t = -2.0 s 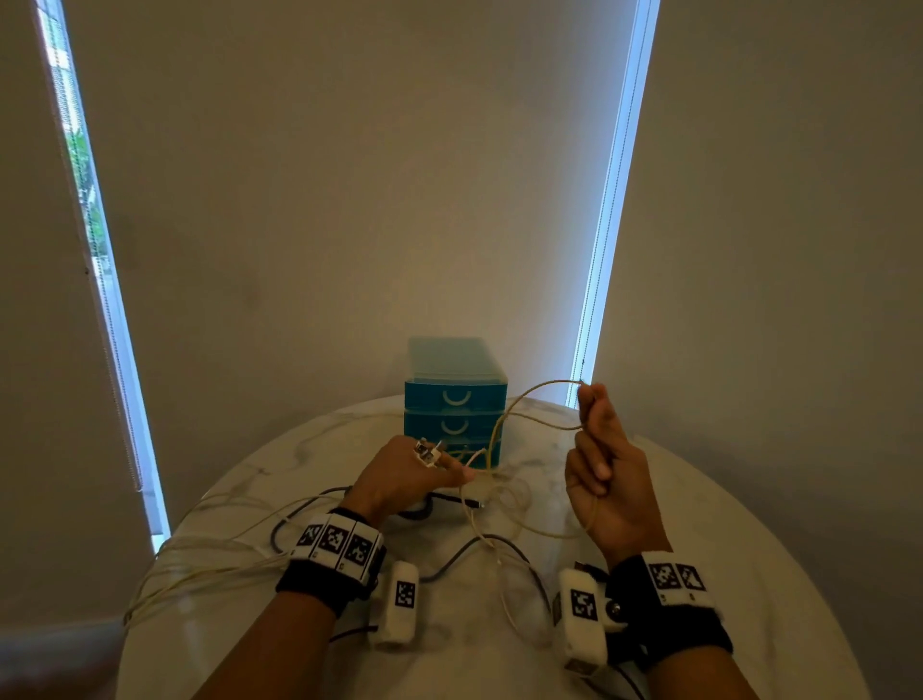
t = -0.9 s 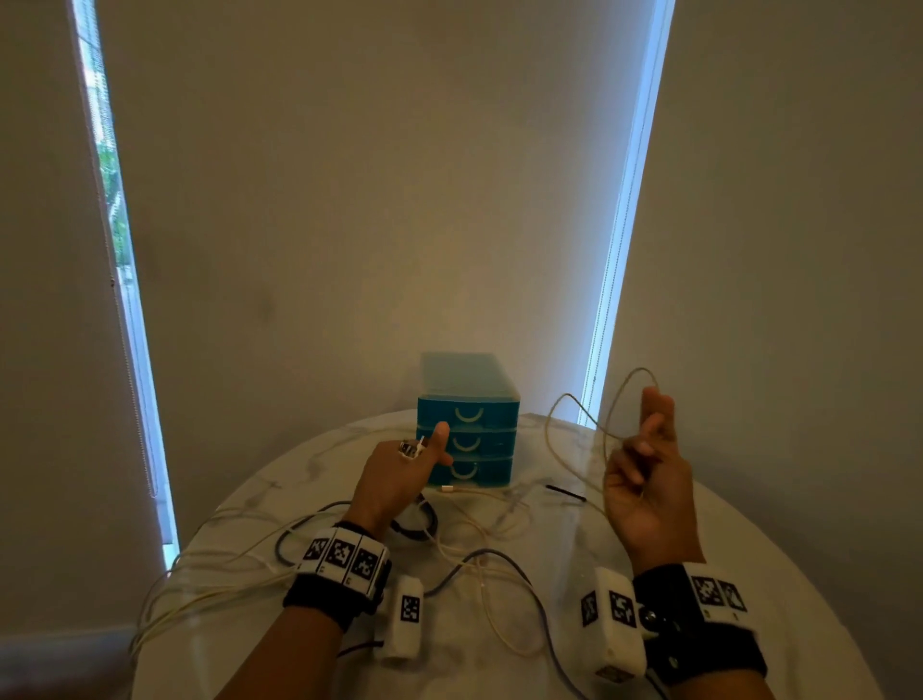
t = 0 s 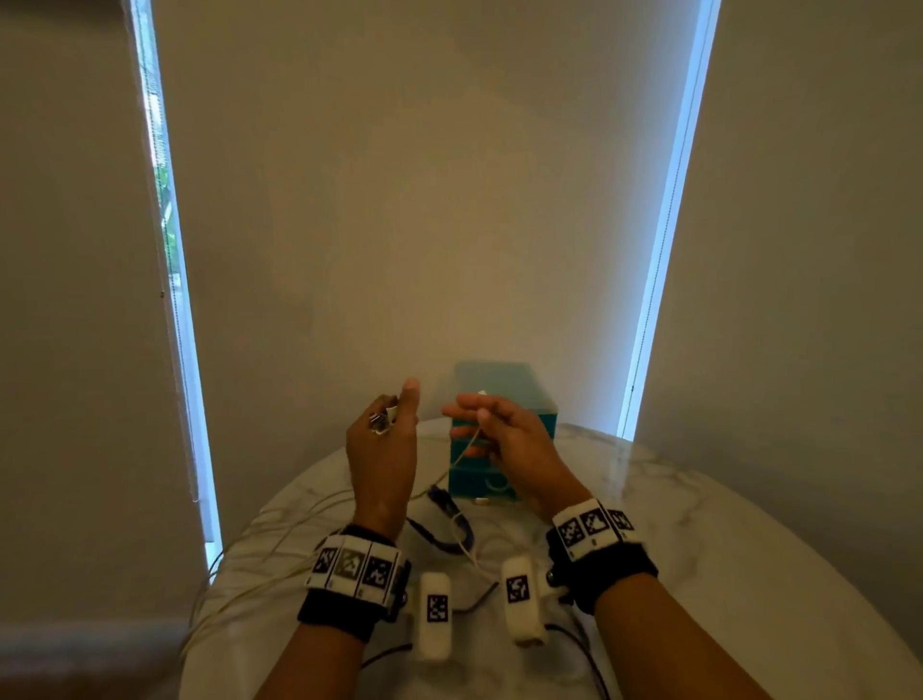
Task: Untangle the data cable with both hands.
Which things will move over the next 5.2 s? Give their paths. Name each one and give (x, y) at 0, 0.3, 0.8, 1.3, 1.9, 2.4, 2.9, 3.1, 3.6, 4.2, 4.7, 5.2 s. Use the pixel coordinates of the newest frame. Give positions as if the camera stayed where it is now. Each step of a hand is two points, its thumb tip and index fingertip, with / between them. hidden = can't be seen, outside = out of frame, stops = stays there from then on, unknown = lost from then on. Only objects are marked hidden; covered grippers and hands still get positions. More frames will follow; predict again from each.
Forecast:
bunch of white and dark data cables: (430, 494) (447, 516) (461, 529) (448, 523) (459, 537) (471, 541) (501, 574) (487, 566) (481, 567) (498, 519) (466, 484) (462, 498)
left hand: (406, 380)/(413, 425) (449, 401)/(438, 440) (494, 427)/(494, 451) (443, 401)/(448, 410) (411, 393)/(437, 432) (484, 423)/(473, 459) (529, 556)/(499, 555) (516, 499)/(506, 498) (514, 470)/(500, 498) (523, 466)/(523, 480) (440, 413)/(451, 424) (390, 397)/(416, 420)
right hand: (484, 406)/(464, 399) (506, 467)/(501, 465) (493, 471)/(495, 471) (491, 477)/(481, 475) (550, 514)/(547, 509) (571, 473)/(567, 468) (581, 492)/(585, 487) (535, 547)/(549, 551) (528, 590)/(526, 579) (542, 494)/(554, 503) (513, 524)/(516, 516) (564, 480)/(567, 473)

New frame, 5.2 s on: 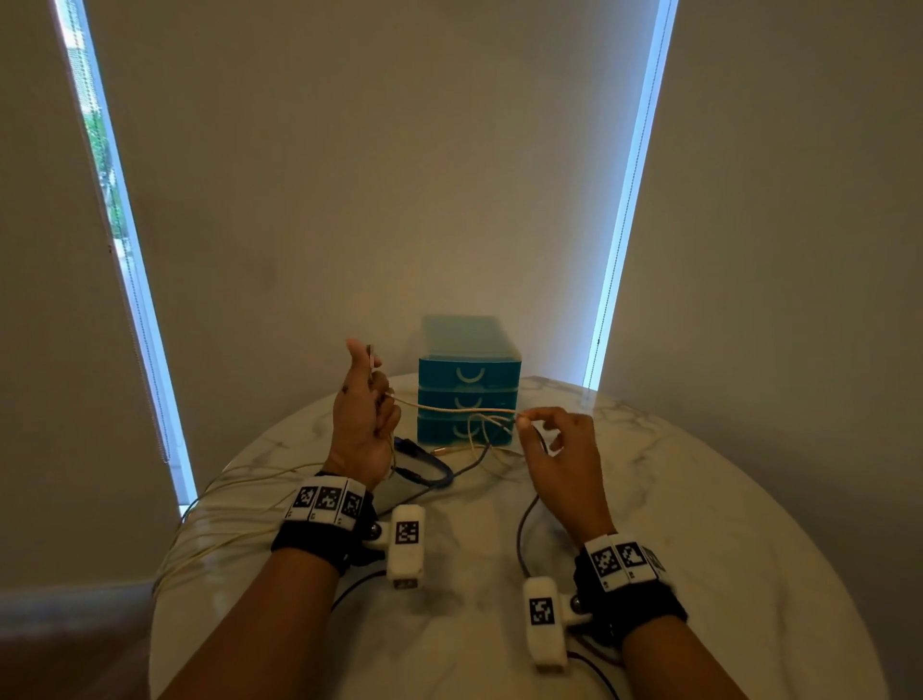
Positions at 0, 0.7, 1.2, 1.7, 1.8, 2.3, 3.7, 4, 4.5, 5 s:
bunch of white and dark data cables: (425, 440) (420, 451) (463, 497) (431, 454) (421, 436) (458, 480) (390, 421) (400, 422) (415, 430) (389, 437)
left hand: (351, 344)/(378, 366) (354, 338)/(359, 383) (505, 435)/(495, 460) (440, 377)/(433, 394) (400, 356)/(403, 373) (518, 462)/(512, 461) (354, 332)/(371, 350) (365, 340)/(382, 356) (370, 343)/(390, 358) (310, 325)/(336, 367)
right hand: (524, 420)/(527, 414) (508, 449)/(513, 481) (509, 441)/(525, 441) (532, 466)/(536, 442) (544, 453)/(542, 447) (565, 397)/(563, 406) (464, 531)/(449, 509) (545, 399)/(512, 417) (634, 404)/(639, 399) (568, 306)/(582, 287)

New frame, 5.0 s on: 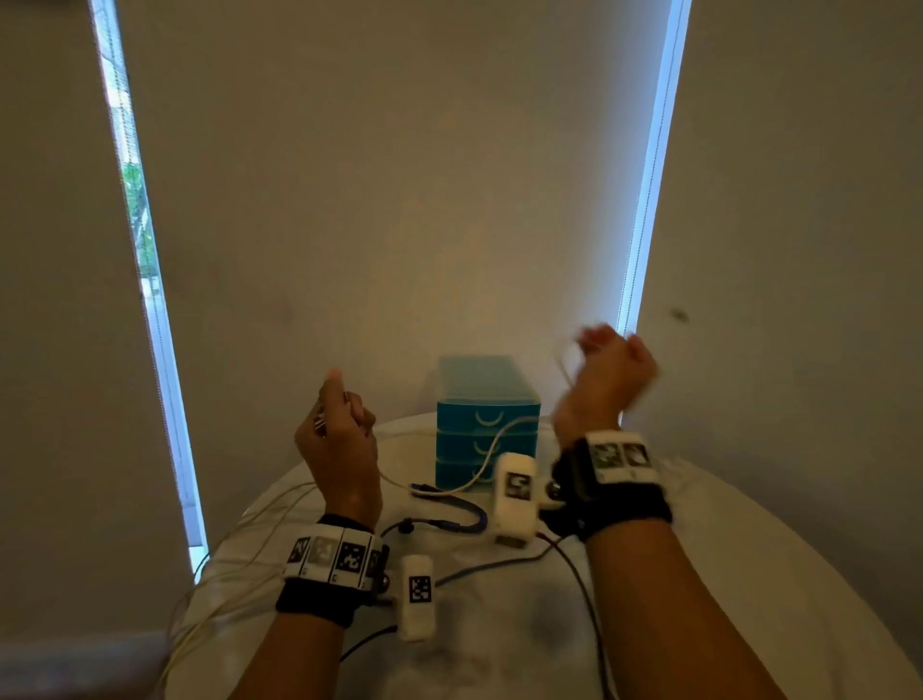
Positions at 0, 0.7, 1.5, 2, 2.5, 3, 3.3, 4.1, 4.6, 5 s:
bunch of white and dark data cables: (411, 488) (411, 523) (450, 504) (426, 495) (437, 493) (479, 507) (456, 518) (432, 508) (421, 479) (448, 526)
left hand: (334, 374)/(359, 416) (445, 402)/(411, 436) (476, 433)/(473, 466) (402, 394)/(421, 422) (390, 397)/(410, 422) (511, 492)/(487, 533) (445, 397)/(432, 439) (393, 382)/(403, 426) (345, 384)/(367, 428) (444, 413)/(446, 458)
right hand: (590, 351)/(604, 331) (514, 533)/(520, 518) (527, 410)/(531, 414) (555, 514)/(564, 538) (516, 558)/(508, 583) (664, 489)/(660, 471) (589, 454)/(577, 446) (483, 515)/(482, 506) (591, 465)/(575, 444) (560, 460)/(562, 445)

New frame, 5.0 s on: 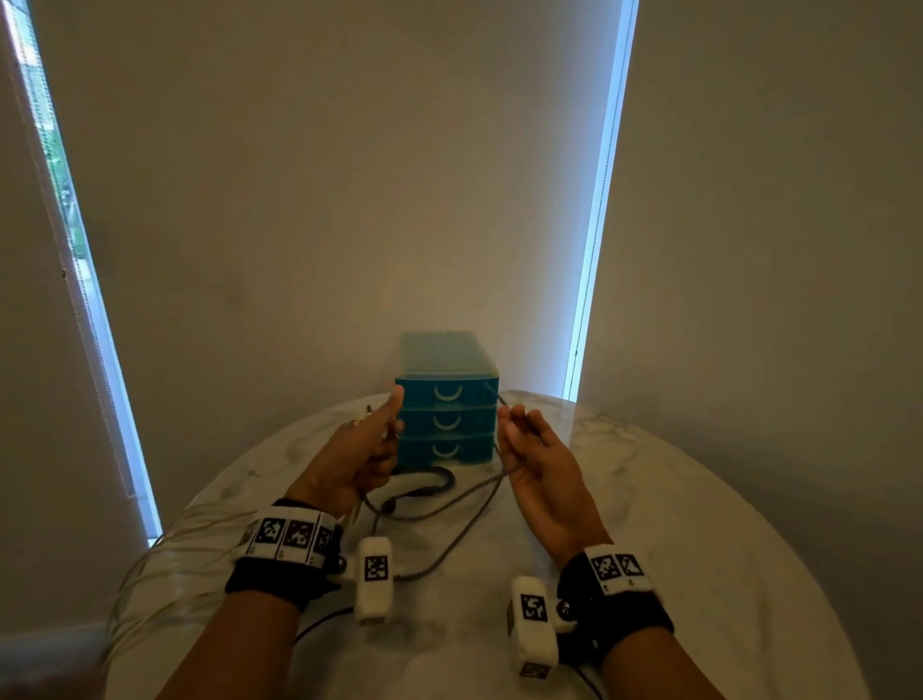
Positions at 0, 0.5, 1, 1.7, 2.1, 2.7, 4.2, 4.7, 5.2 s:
bunch of white and dark data cables: (404, 498) (413, 493) (415, 487) (375, 436) (366, 420) (356, 487) (242, 508) (435, 474) (452, 522)
left hand: (398, 386)/(401, 431) (435, 417)/(424, 447) (427, 439)/(410, 460) (367, 350)/(366, 392) (346, 357)/(343, 400) (352, 369)/(354, 398) (378, 363)/(362, 405) (531, 452)/(488, 474) (549, 428)/(510, 477)
right hand: (513, 428)/(516, 413) (451, 498)/(456, 478) (449, 491)/(447, 476) (546, 341)/(531, 331) (407, 399)/(398, 409) (374, 415)/(385, 466) (424, 453)/(410, 435) (410, 488)/(402, 454) (478, 426)/(433, 457)

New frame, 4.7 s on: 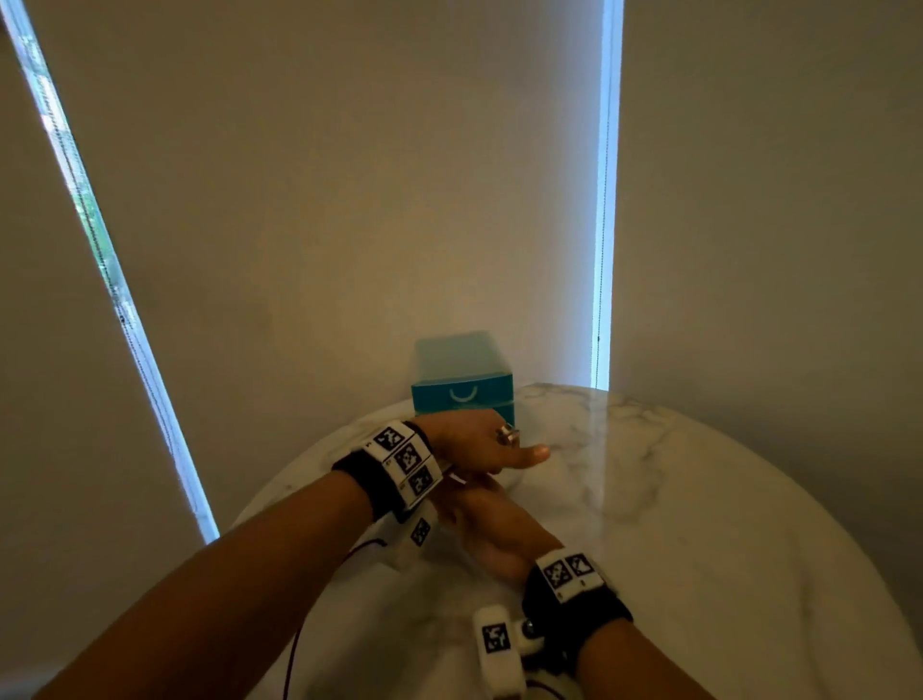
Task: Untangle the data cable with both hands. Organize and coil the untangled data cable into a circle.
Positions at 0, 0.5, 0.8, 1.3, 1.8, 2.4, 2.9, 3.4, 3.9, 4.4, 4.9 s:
bunch of white and dark data cables: (454, 476) (475, 522) (462, 535) (465, 540) (469, 532) (474, 539) (473, 541) (474, 541) (474, 542) (501, 497) (490, 427)
left hand: (546, 448)/(506, 472) (560, 422)/(529, 473) (554, 387)/(546, 432) (568, 404)/(564, 455) (573, 436)/(561, 484) (535, 427)/(537, 430) (521, 443)/(544, 419) (521, 439)/(528, 434) (550, 409)/(565, 433) (517, 457)/(508, 520) (477, 405)/(447, 431)
right hand: (431, 492)/(422, 460) (492, 426)/(452, 460) (457, 454)/(471, 481) (456, 480)/(464, 479) (500, 456)/(474, 469) (475, 476)/(510, 479) (478, 477)/(521, 483) (476, 482)/(515, 485) (500, 446)/(525, 484) (545, 416)/(560, 462) (560, 377)/(562, 421)

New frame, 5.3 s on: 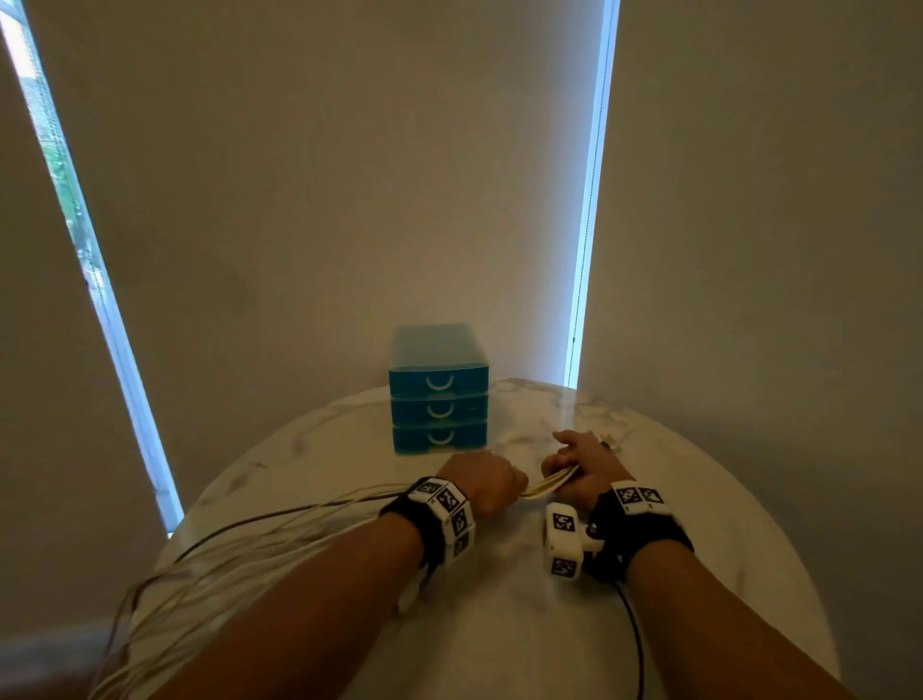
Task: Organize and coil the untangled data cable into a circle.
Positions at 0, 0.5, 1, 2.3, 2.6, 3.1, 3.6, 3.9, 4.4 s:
bunch of white and dark data cables: (526, 492) (514, 481) (498, 471) (483, 490) (460, 478) (450, 450) (489, 482) (478, 478) (462, 460)
left hand: (510, 478)/(496, 496) (505, 468)/(491, 486) (496, 464)/(490, 489) (461, 458)/(437, 477) (460, 456)/(444, 465) (423, 432)/(397, 454) (465, 458)/(442, 473) (463, 448)/(437, 465) (447, 448)/(424, 476)
right hand: (552, 440)/(567, 443) (532, 427)/(534, 390) (484, 496)/(497, 478) (558, 512)/(525, 463) (451, 500)/(450, 464) (486, 443)/(520, 464) (540, 492)/(552, 492) (477, 514)/(475, 454) (465, 462)/(494, 474)

